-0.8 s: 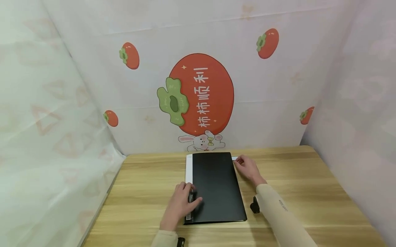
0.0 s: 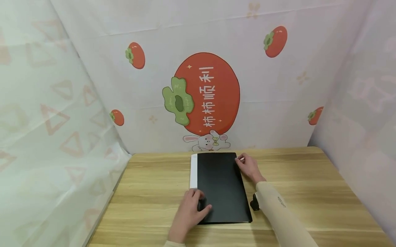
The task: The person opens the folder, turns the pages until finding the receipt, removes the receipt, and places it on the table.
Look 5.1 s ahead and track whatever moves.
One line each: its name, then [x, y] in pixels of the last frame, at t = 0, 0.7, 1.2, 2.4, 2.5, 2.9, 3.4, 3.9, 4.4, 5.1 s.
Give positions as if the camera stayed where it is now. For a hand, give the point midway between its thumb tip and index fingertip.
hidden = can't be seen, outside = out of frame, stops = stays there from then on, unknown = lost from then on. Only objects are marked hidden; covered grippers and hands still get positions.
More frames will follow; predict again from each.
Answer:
left hand: [208, 204] [214, 212] [221, 221] [225, 226] stops
right hand: [237, 160] [235, 159] [236, 157] [235, 157] [235, 157] [236, 157] [236, 157] [236, 156] [236, 153] [233, 146]

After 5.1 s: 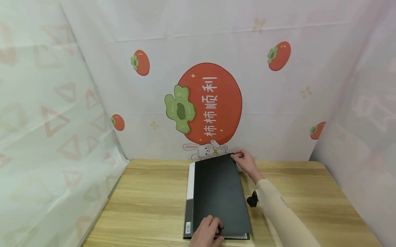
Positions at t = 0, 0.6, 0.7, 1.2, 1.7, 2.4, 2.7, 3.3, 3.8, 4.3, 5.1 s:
black folder: [217, 196] [217, 195] [217, 195] [215, 195] [215, 195] [214, 194] [213, 194] [212, 193] [211, 192] [209, 191] [203, 192]
left hand: [224, 236] [221, 234] [221, 233] [218, 232] [218, 232] [221, 229] [222, 227] [226, 221] [227, 220] [221, 218] [211, 215]
right hand: [233, 155] [231, 152] [231, 151] [229, 148] [228, 148] [224, 145] [223, 144] [222, 143] [220, 142] [220, 141] [227, 157]

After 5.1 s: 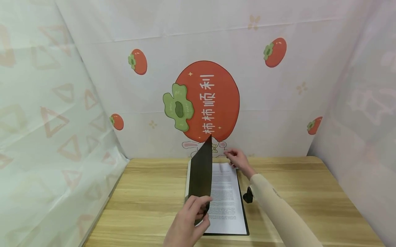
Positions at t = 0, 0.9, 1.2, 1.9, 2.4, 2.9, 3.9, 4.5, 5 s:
black folder: [202, 187] [196, 188] [194, 189] [187, 193] stops
white printed page: [218, 196] [218, 196] [218, 196] [218, 196] [218, 196] [218, 196] [226, 200] [223, 198] [226, 196]
left hand: [209, 210] [199, 209] [194, 208] [179, 205] [172, 205] [168, 205] [161, 206] [156, 206] [151, 206]
right hand: [226, 154] [234, 161] [235, 163] [237, 164] [238, 164] [239, 164] [240, 168] [239, 169] [237, 171]

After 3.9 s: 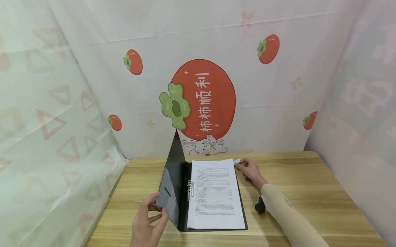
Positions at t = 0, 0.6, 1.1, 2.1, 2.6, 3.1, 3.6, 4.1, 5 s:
left hand: [160, 204] [154, 204] [149, 204] [138, 207] [133, 208] [130, 208] [126, 210] [124, 212] [121, 219]
right hand: [238, 165] [237, 166] [235, 168] [232, 169] [232, 169] [232, 168] [229, 167] [226, 167] [224, 167]

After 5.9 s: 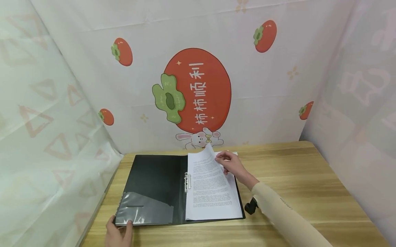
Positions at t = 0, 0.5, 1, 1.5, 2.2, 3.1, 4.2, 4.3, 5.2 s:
left hand: [119, 222] [121, 223] [130, 215] [170, 201] [209, 204] [218, 199] [218, 194] stops
right hand: [217, 159] [214, 159] [213, 158] [211, 158] [209, 158] [206, 157] [204, 156] [203, 157] [202, 154]

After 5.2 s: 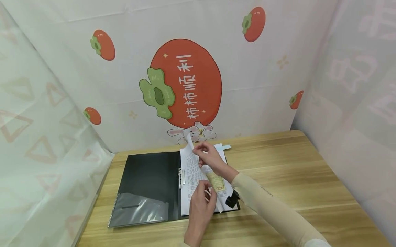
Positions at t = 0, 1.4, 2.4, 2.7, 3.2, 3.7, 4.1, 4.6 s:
white printed page: [196, 175] [197, 176] [194, 174] [193, 175] [192, 174] [190, 175] [182, 179] [172, 181]
left hand: [213, 190] [210, 192] [204, 193] [200, 192] [197, 194] [192, 193] [179, 196] [162, 196]
right hand: [194, 151] [196, 148] [213, 156] [216, 158] [219, 162] [223, 165] [225, 168] [225, 172]

